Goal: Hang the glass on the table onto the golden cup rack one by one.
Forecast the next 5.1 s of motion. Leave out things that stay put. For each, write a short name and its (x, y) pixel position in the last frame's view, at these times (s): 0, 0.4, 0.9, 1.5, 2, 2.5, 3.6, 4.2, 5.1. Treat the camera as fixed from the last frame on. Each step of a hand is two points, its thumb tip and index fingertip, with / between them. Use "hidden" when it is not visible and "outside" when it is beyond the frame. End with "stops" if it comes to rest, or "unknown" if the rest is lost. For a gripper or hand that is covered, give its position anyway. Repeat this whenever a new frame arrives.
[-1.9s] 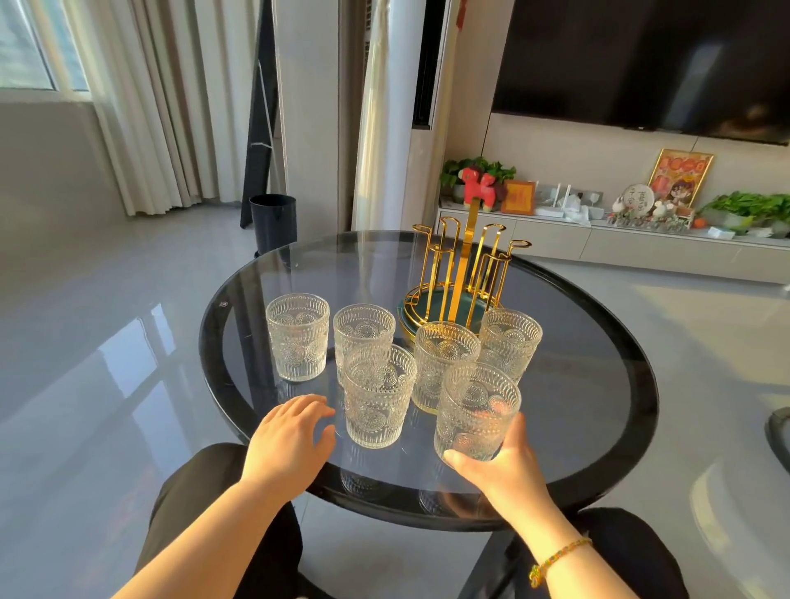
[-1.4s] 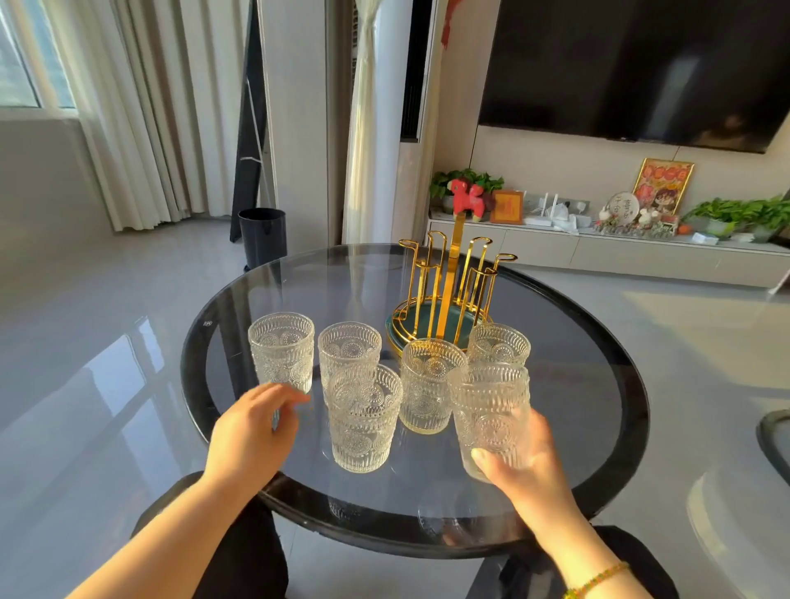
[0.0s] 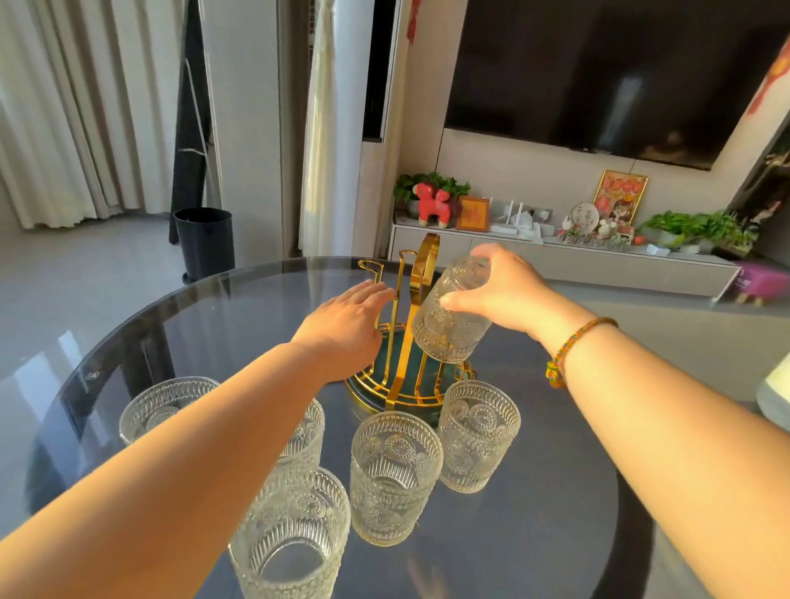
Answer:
embossed clear glass: (453, 311) (439, 334) (434, 335) (428, 341) stops
embossed clear glass: (475, 435) (475, 435) (475, 435) (475, 435) (475, 429) (504, 419) (485, 272) (463, 313) (487, 323)
left hand: (372, 320)/(393, 275) (367, 318)/(391, 274) (370, 314)/(388, 273) (372, 315)/(383, 278) (368, 318)/(378, 279) (358, 322)/(372, 278) stops
right hand: (435, 297)/(467, 245) (415, 321)/(438, 274) (409, 319)/(438, 272) (473, 452)/(523, 390) (435, 469)/(473, 417) (470, 452)/(495, 415) (477, 261)/(501, 218) (442, 300)/(453, 268) (419, 441)/(452, 380)

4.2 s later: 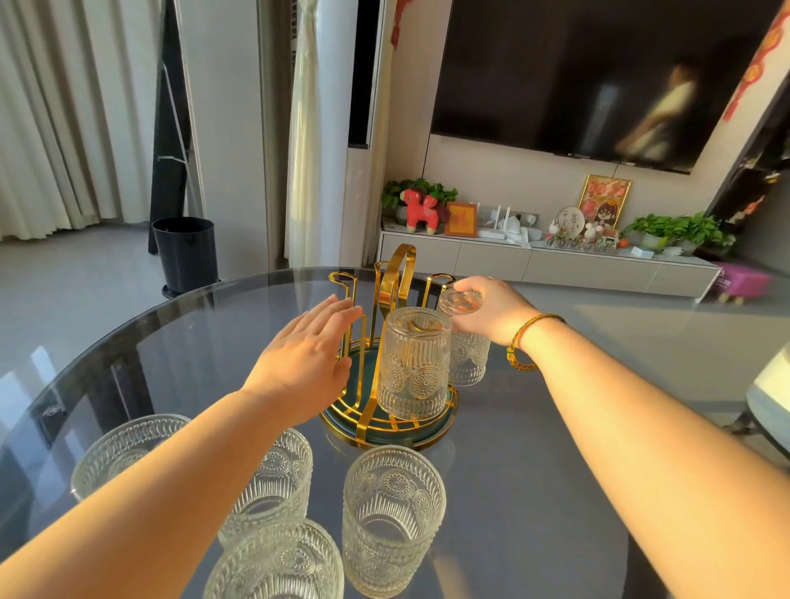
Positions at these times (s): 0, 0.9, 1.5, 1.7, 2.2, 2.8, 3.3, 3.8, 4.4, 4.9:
embossed clear glass: (464, 336) (444, 386) stops
embossed clear glass: (391, 520) (391, 520) (393, 519) (412, 513) (541, 407) (554, 262) (493, 288) (467, 321) (469, 333) (474, 337)
golden cup rack with green base: (386, 363) (386, 363) (386, 363) (386, 363) (388, 371) (393, 388) stops
left hand: (351, 345)/(363, 291) (350, 348)/(361, 295) (349, 353)/(358, 299) (343, 351)/(355, 301) (403, 271)/(386, 255) (392, 268)/(395, 259) (392, 268)/(399, 252) (390, 270)/(400, 253) (387, 273)/(396, 249) (327, 330)/(343, 295)
right hand: (439, 319)/(449, 283) (421, 483)/(454, 412) (357, 588)/(405, 491) (389, 587)/(413, 494) (538, 452)/(549, 394) (553, 253)/(593, 217) (474, 272)/(494, 223) (435, 316)/(457, 288) (436, 309)/(456, 289) (446, 369)/(459, 331)

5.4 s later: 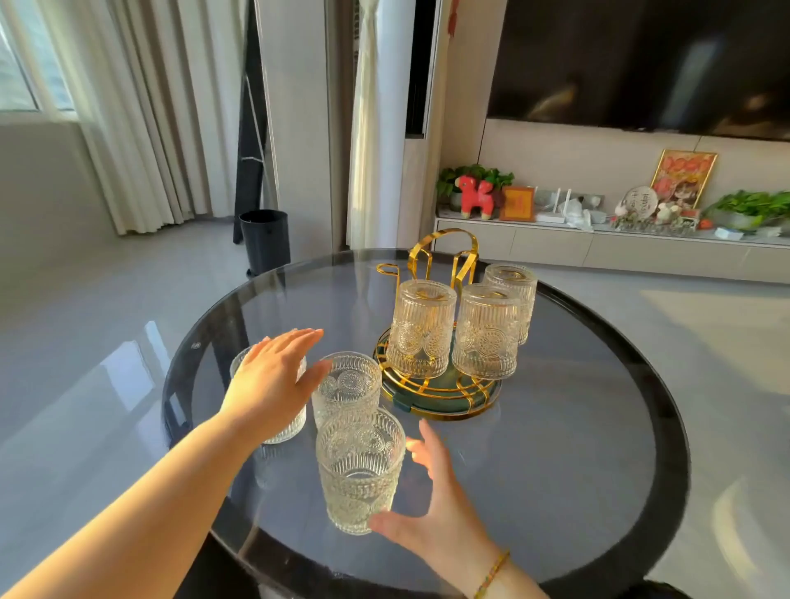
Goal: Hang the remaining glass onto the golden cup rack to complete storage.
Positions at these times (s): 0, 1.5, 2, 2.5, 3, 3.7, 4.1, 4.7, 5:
embossed clear glass: (360, 471) (573, 267) (523, 224) (478, 255) (460, 284) (427, 286) stops
golden cup rack with green base: (441, 336) (441, 336) (435, 336) (431, 339) (428, 337) (430, 338) (433, 339) (456, 324) (461, 326)
left hand: (327, 355)/(319, 319) (427, 239)/(426, 205) (431, 231)/(445, 219) (429, 234)/(443, 220) (427, 234)/(444, 219) (422, 237)/(435, 243) (442, 246)/(441, 259) (442, 272)/(443, 265) (428, 278)/(430, 283)
right hand: (356, 525)/(415, 419) (555, 277)/(597, 245) (509, 215)/(540, 184) (465, 240)/(476, 200) (448, 280)/(454, 261) (469, 237)/(458, 235) (461, 231)/(458, 241) (475, 212)/(470, 228) (488, 238)/(479, 250)

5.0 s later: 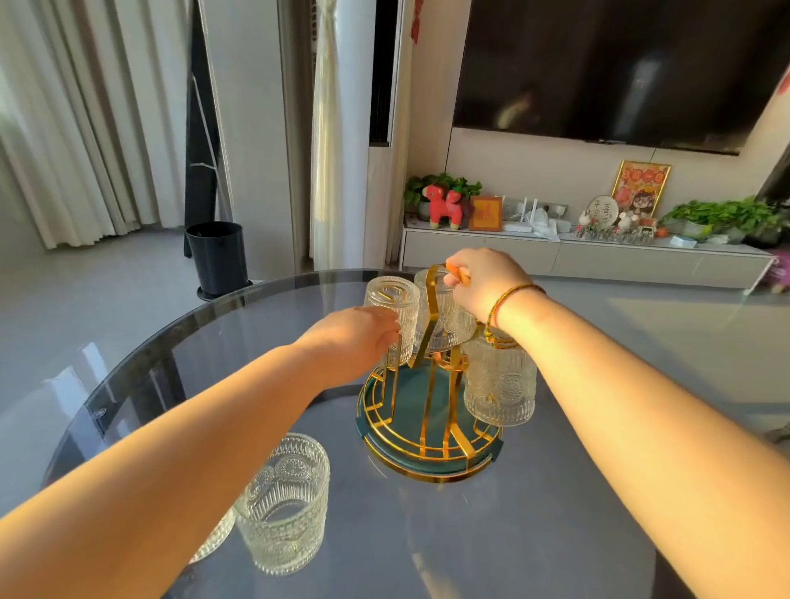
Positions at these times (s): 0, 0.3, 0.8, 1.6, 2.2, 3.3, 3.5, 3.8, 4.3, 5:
embossed clear glass: (283, 503) (283, 503) (283, 503) (289, 495) (372, 520) (536, 335) (509, 372) (496, 399) (489, 407) (492, 424)
embossed clear glass: (212, 536) (212, 536) (212, 536) (197, 484) (202, 479) stops
left hand: (390, 329)/(393, 331) (419, 353)/(426, 345) (243, 448)/(235, 385) (237, 523)/(137, 455) (203, 499)/(130, 437) (416, 391)/(418, 332) (416, 391)/(419, 332) (414, 392)/(418, 333) (414, 390)/(416, 330) (190, 526)/(125, 459)
right hand: (461, 279)/(450, 293) (466, 286)/(449, 265) (344, 516)/(359, 446) (242, 572)/(299, 477) (363, 598)/(387, 482) (510, 314)/(534, 243) (481, 351)/(506, 284) (466, 382)/(490, 320) (463, 387)/(490, 330) (258, 548)/(304, 466)

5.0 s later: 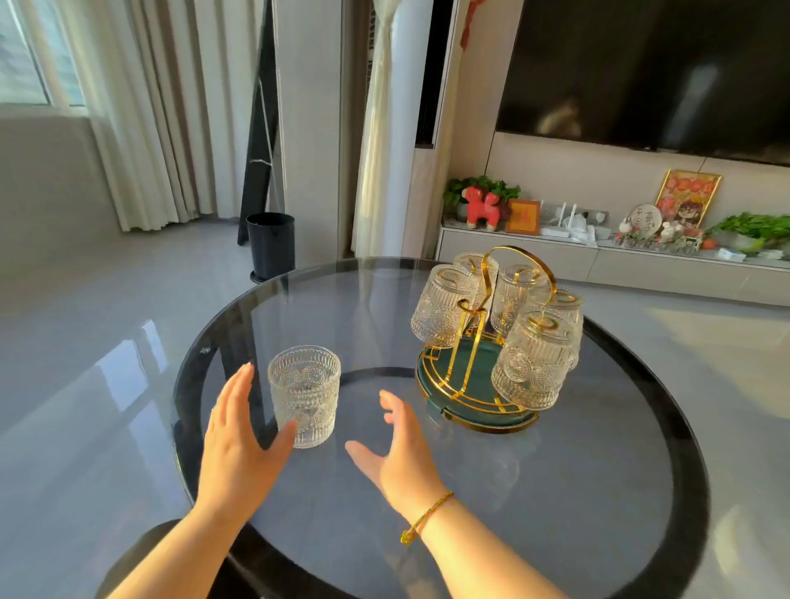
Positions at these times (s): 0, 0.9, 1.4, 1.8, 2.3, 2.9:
embossed clear glass: (304, 395) (331, 387) (434, 364) (506, 269) (487, 283) (467, 330)
left hand: (294, 422)/(251, 367) (314, 435)/(294, 393) (315, 434)/(299, 397) (359, 428)/(345, 393) stops
right hand: (343, 444)/(375, 393) (304, 431)/(333, 389) (441, 384)/(463, 334) (504, 264)/(525, 199) (467, 264)/(482, 215) (443, 318)/(459, 275)

